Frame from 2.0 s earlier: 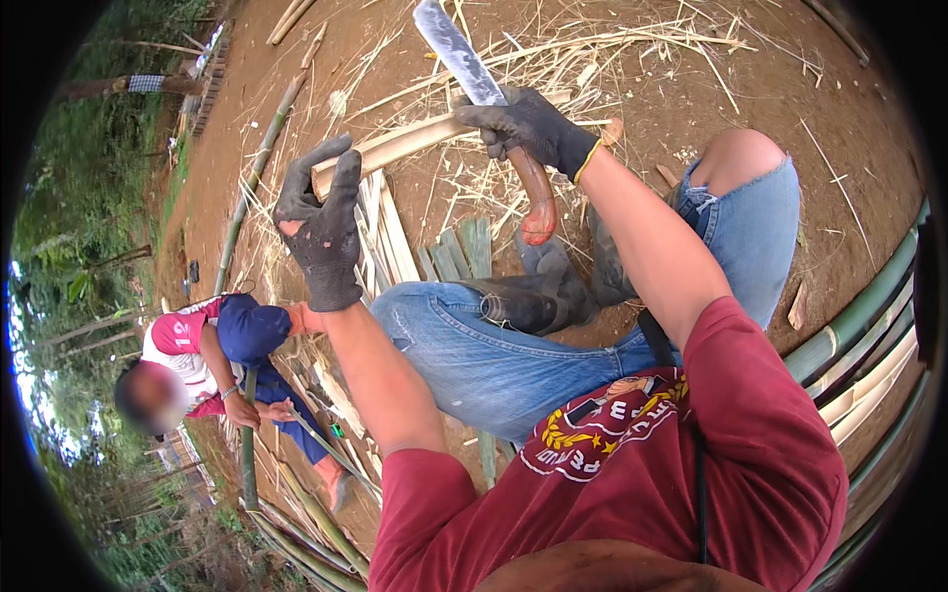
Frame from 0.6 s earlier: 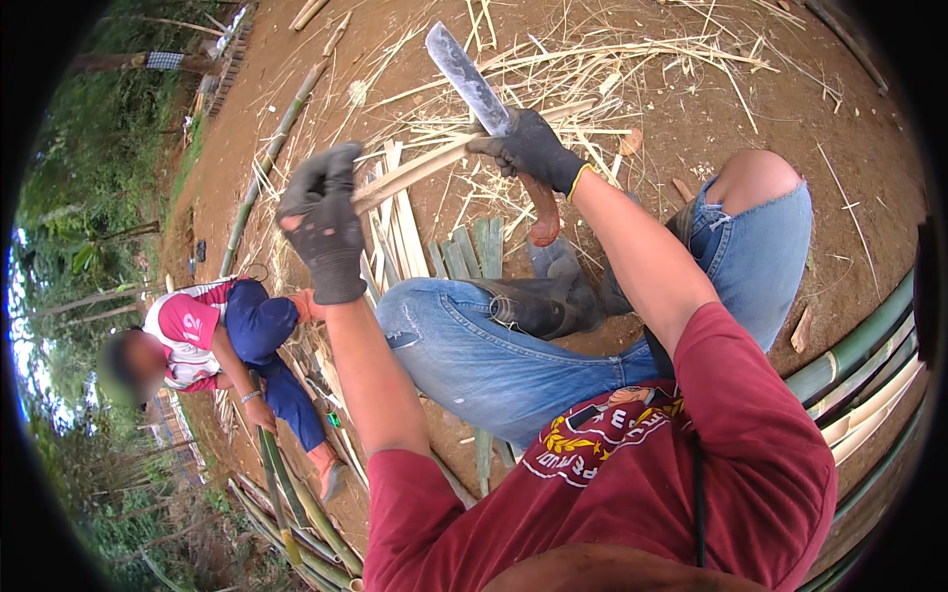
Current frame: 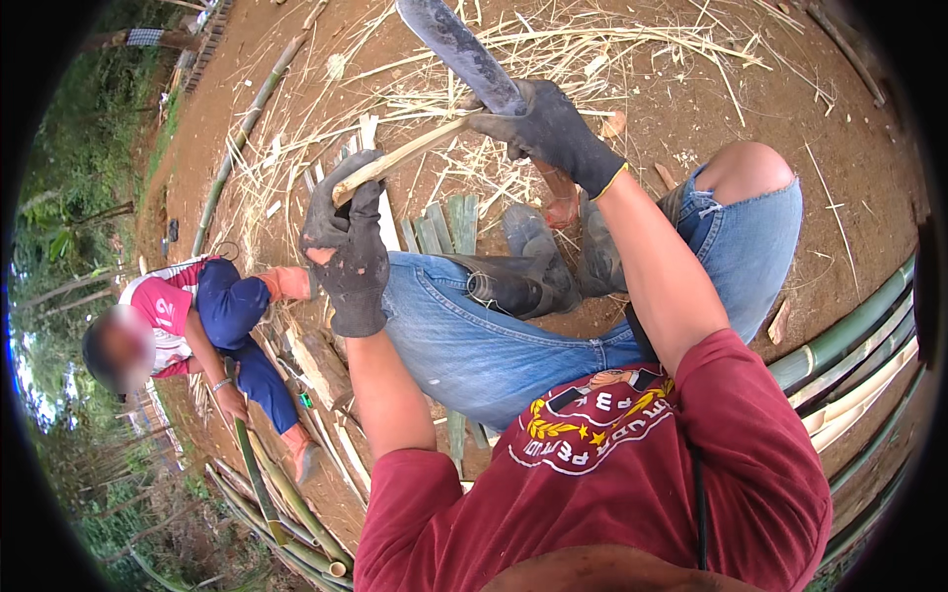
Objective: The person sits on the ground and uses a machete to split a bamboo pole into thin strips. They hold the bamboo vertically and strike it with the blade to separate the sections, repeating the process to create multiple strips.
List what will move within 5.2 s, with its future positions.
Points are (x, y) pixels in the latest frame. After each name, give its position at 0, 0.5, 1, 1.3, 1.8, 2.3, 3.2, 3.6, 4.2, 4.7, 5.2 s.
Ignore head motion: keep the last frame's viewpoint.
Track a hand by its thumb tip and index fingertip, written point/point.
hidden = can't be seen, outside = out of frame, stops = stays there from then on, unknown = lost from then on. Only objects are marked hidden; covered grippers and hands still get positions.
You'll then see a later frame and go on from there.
machete with wooden handle: (504, 101) (481, 108) (555, 117) (631, 74) (566, 99) (372, 172) (572, 120) (504, 130) (555, 122) (551, 126) (579, 125)
left hand: (372, 179)/(359, 156) (383, 187)/(373, 165) (379, 185)/(369, 165) (359, 171)/(340, 153) (327, 181)/(326, 172) (335, 184)/(329, 173) (332, 182)/(328, 177) (318, 193)/(317, 185) (310, 201)/(312, 195) stops
right hand: (477, 125)/(485, 116) (472, 130)/(493, 117) (574, 22)/(545, 34) (621, 34)/(608, 51) (565, 72)/(549, 87) (395, 221)/(377, 160) (564, 111)/(563, 109) (504, 147)/(504, 123) (556, 126)/(562, 122) (554, 133)/(560, 126) (577, 119)/(584, 122)

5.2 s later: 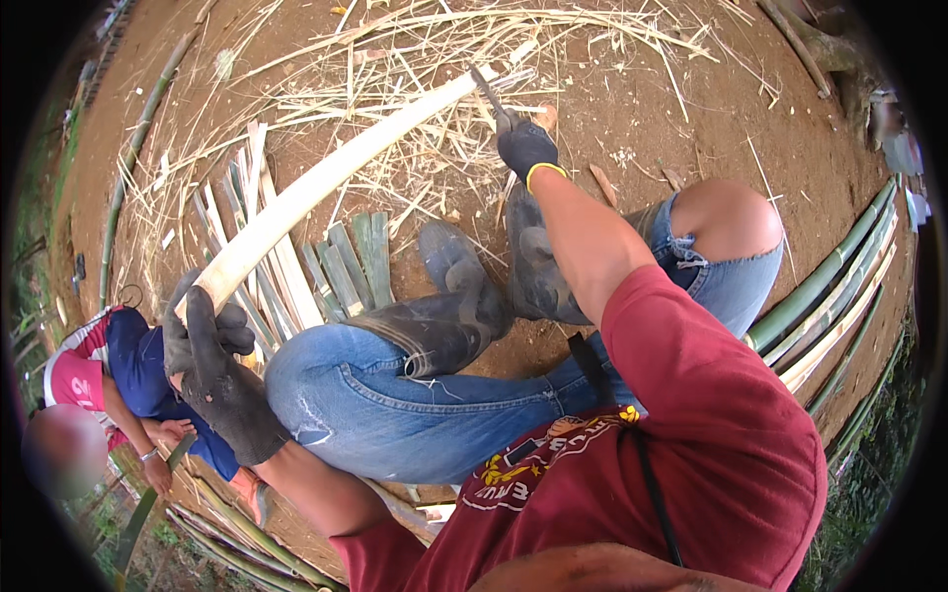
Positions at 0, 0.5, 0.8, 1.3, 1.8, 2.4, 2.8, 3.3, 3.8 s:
machete with wooden handle: (501, 118) (456, 117) (485, 105) (451, 111) (488, 109) (516, 114) (523, 111) (589, 143) (589, 143)
split green bamboo strip: (344, 163) (329, 168) (333, 162) (328, 166) (337, 166) (318, 180) (323, 174) (296, 193) outside
left hand: (187, 293)/(191, 278) (187, 300)/(191, 285) (187, 294)/(191, 281) (192, 298)/(199, 286) (193, 290)/(200, 277) (192, 291)/(199, 275) (197, 297)/(195, 281) (226, 506)/(198, 480) (376, 419)/(281, 350)
right hand: (497, 111)/(503, 112) (459, 122)/(464, 117) (483, 117)/(492, 110) (462, 119)/(473, 117) (483, 108)/(491, 103) (515, 116)/(523, 124) (524, 111)/(531, 108) outside/(428, 25) unknown

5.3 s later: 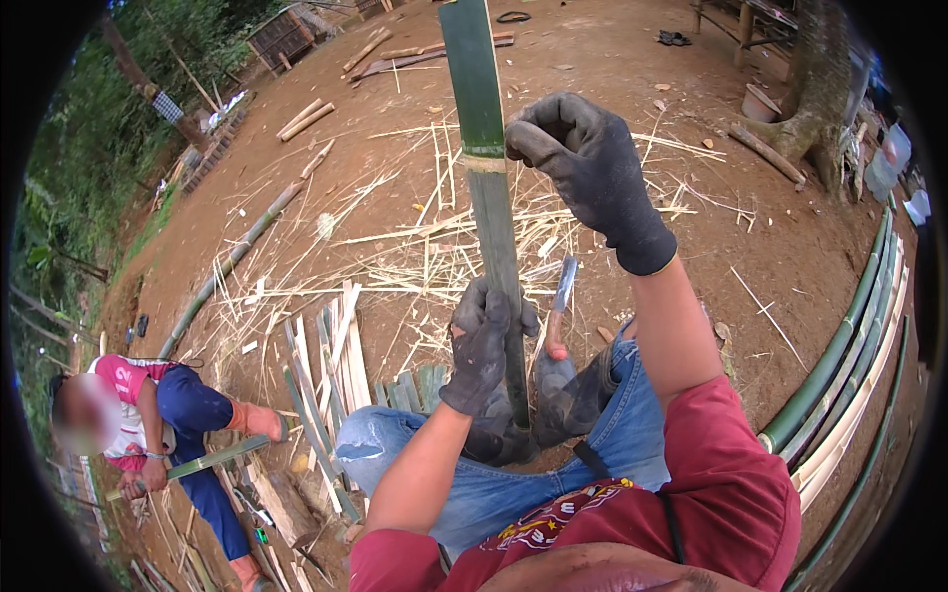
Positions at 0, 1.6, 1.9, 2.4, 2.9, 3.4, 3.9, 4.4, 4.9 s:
split green bamboo strip: (496, 237) (478, 233) (482, 242) (530, 248) (546, 255) (500, 248) (497, 252) (481, 254) (421, 282)
left hand: (500, 292)/(513, 294) (477, 287)/(522, 327) (489, 298)/(531, 345) (513, 313)/(584, 344) (520, 314)/(590, 346) (497, 299)/(555, 306) (501, 294)/(552, 295) (460, 277)/(541, 289) (382, 267)/(469, 302)
right hand: (514, 125)/(520, 127) (663, 64)/(664, 65) (500, 128)/(487, 128) (612, 61)/(605, 94) (605, 77)/(618, 67) (480, 165)/(500, 145) (503, 125)/(508, 135) (466, 209)/(496, 211) (498, 160)/(517, 129)

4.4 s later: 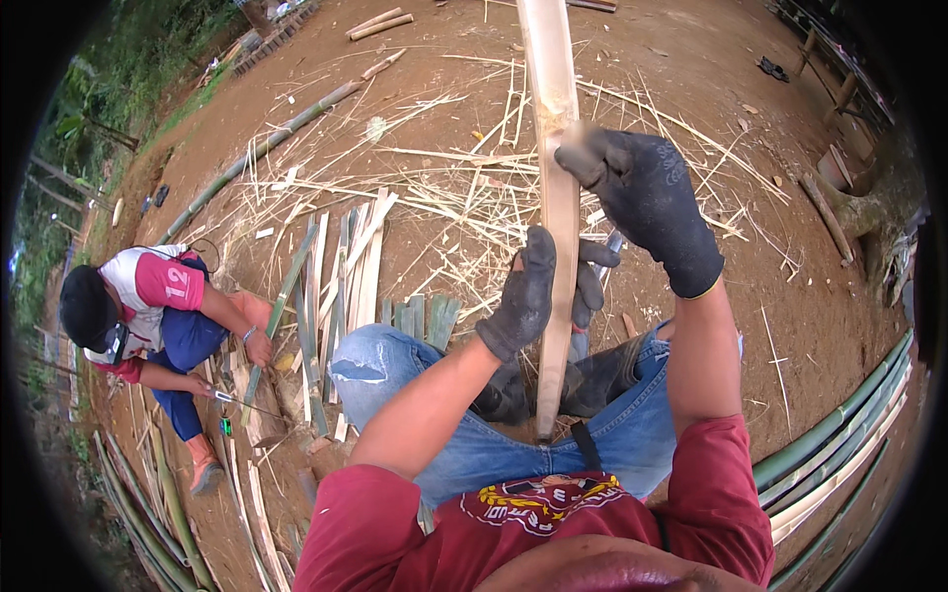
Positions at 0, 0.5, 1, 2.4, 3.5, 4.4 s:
split green bamboo strip: (560, 207) (490, 217) (527, 190) (554, 199) (560, 184) (532, 254)
left hand: (532, 225)/(603, 263) (450, 188)/(535, 255) (503, 210)/(563, 235) (569, 234)/(546, 227) (541, 187)/(536, 171) (502, 154)/(552, 140)
right hand: (564, 156)/(589, 169) (608, 118)/(632, 95) (539, 147)/(561, 147) (768, 62)/(774, 52) (568, 284)/(562, 250) (530, 333)/(534, 328)

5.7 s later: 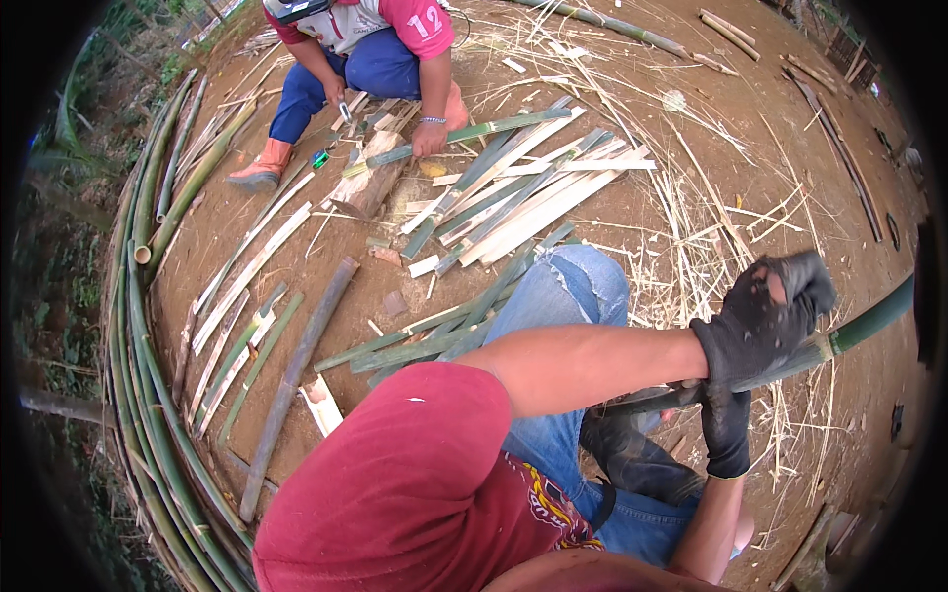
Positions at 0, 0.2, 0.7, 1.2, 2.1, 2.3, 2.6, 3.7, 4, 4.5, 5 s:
split green bamboo strip: (770, 369) (772, 368) (772, 370) (779, 357) (773, 333) (748, 309) (747, 310) (770, 325) (765, 324) (772, 331) (761, 322)
left hand: (817, 294)/(817, 299) (806, 251)/(807, 248) (843, 310)/(817, 393) (829, 336)/(820, 337) (879, 250)/(867, 232) (878, 204)/(866, 202) (854, 139)/(839, 94) (867, 232)/(856, 220) (843, 259)/(822, 253) (804, 292)/(785, 289) (772, 340)/(769, 317)
right hand: (714, 372)/(708, 367) (708, 367)/(695, 374) (705, 387)/(710, 366) (698, 385)/(694, 369) (688, 343)/(669, 359) (691, 343)/(670, 361) (692, 342)/(671, 362) (681, 347)/(672, 356) (680, 350)/(674, 352) (848, 317)/(830, 287) (842, 269)/(834, 275)

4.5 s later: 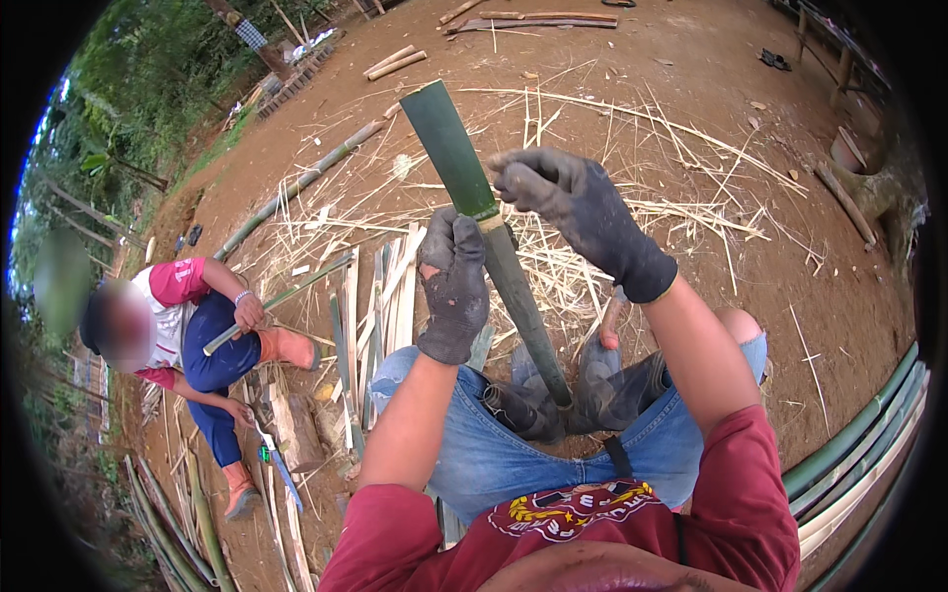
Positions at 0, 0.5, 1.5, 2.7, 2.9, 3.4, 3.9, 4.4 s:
machete with wooden handle: (613, 303) (613, 303) (613, 303) (613, 303) (613, 303) (613, 303) (613, 303) (630, 288)
split green bamboo strip: (501, 259) (495, 263) (466, 272) (432, 222) (432, 221) (436, 232) (501, 377) (497, 355)
left hand: (469, 219)/(482, 224) (515, 258)/(511, 242) (410, 232)/(409, 215) (274, 292)/(275, 277) (277, 291)/(278, 276) (300, 380)/(314, 372) (504, 304)/(509, 301) (502, 289)/(532, 295)
right hand: (509, 174)/(501, 171) (481, 156)/(496, 159) (572, 202)/(564, 203) (645, 195)/(614, 164) (649, 198)/(618, 162) (661, 138)/(628, 118) (534, 242)/(529, 237) (615, 287)/(620, 292)

